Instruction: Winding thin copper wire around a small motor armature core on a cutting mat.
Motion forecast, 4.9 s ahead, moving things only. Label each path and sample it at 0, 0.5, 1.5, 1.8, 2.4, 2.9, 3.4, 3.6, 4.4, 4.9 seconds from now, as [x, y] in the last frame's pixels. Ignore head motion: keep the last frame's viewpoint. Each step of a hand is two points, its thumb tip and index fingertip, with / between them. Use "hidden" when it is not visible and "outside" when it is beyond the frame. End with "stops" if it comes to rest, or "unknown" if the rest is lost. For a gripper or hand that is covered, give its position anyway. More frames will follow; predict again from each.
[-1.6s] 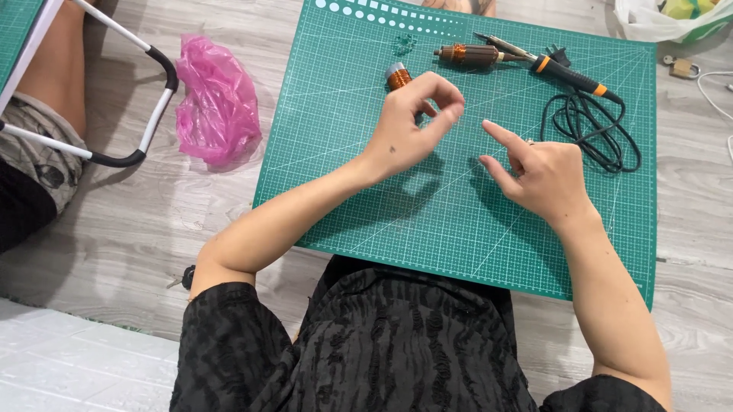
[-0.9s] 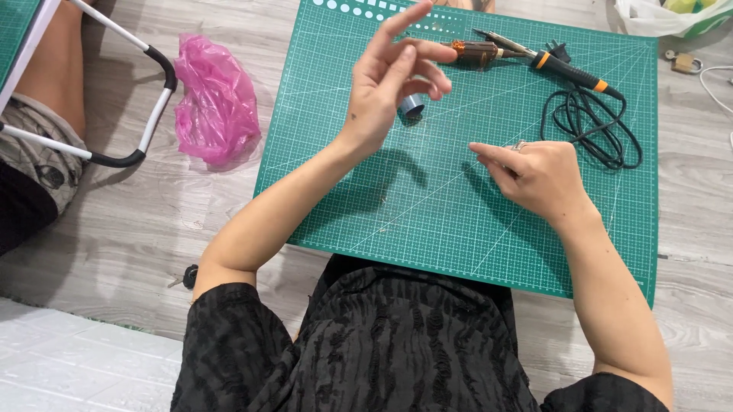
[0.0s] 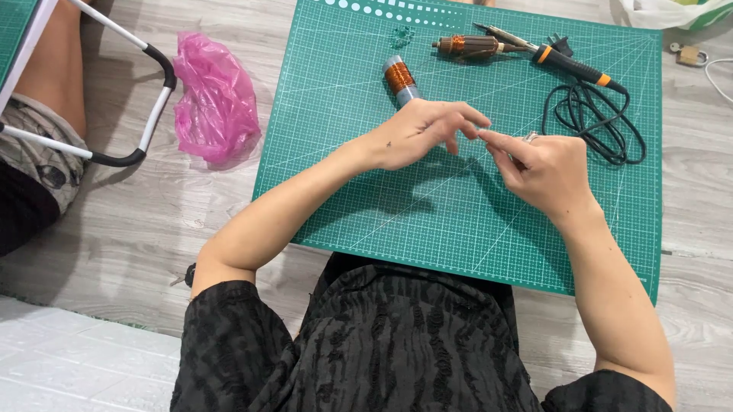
thin copper wire strand: [472, 140] [475, 144] [454, 105] [478, 108] [497, 135] [467, 111] [444, 98] [472, 126] [567, 221] [468, 178]
gray tube spool of copper wire: [400, 79] [400, 79] [400, 79] [400, 79] [400, 79] [403, 84] [359, 104] stops
left hand: [467, 130]/[487, 122] [475, 165]/[475, 144] [328, 13]/[401, 2] [331, 30]/[455, 35] [425, 176]/[487, 152] [459, 171]/[492, 150] [467, 152]/[484, 141] [481, 152]/[510, 138] [533, 208]/[562, 201] [445, 170]/[443, 154]
right hand: [499, 139]/[488, 138] [498, 139]/[481, 135] [509, 136]/[499, 126] [518, 129]/[511, 120] [523, 124]/[520, 143] [533, 147]/[505, 139] [503, 140]/[498, 130] [517, 146]/[516, 132] [620, 217]/[638, 221] [508, 153]/[525, 157]

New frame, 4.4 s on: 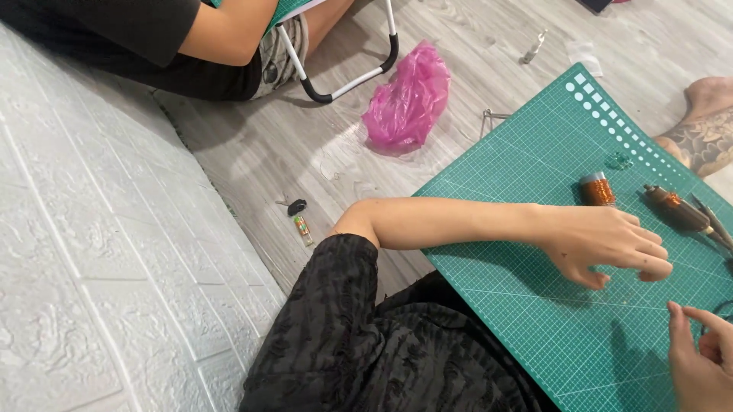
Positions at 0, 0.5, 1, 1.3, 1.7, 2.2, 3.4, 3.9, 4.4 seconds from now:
thin copper wire strand: [624, 296] [546, 232] [532, 226] stops
left hand: [600, 275]/[639, 275] [527, 220]/[533, 205] [513, 219]/[520, 203] [513, 218]/[518, 204] [512, 221]/[516, 206] [512, 221]/[519, 205] stops
right hand: [670, 307]/[690, 314] [586, 219]/[604, 226] [570, 211]/[583, 220] stops

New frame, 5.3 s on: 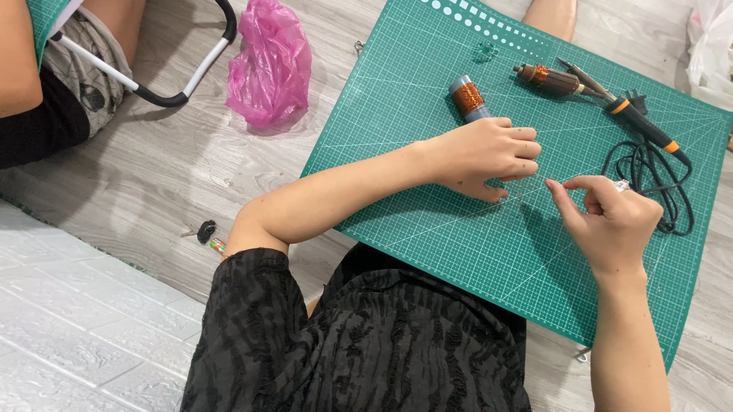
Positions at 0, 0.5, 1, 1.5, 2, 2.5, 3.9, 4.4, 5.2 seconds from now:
right hand: [557, 181]/[572, 187] [557, 180]/[571, 187] [557, 180]/[572, 186] [553, 179]/[566, 185] [553, 179]/[568, 184] [553, 178]/[570, 184] [532, 200]/[547, 199] stops

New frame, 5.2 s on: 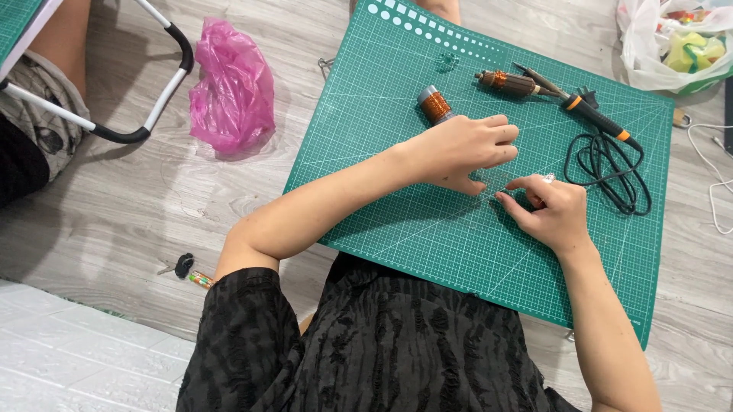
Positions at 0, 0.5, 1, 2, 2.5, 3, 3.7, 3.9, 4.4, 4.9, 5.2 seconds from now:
left hand: [477, 182]/[483, 162] [477, 180]/[484, 161] [476, 181]/[489, 158] [478, 181]/[494, 157] stops

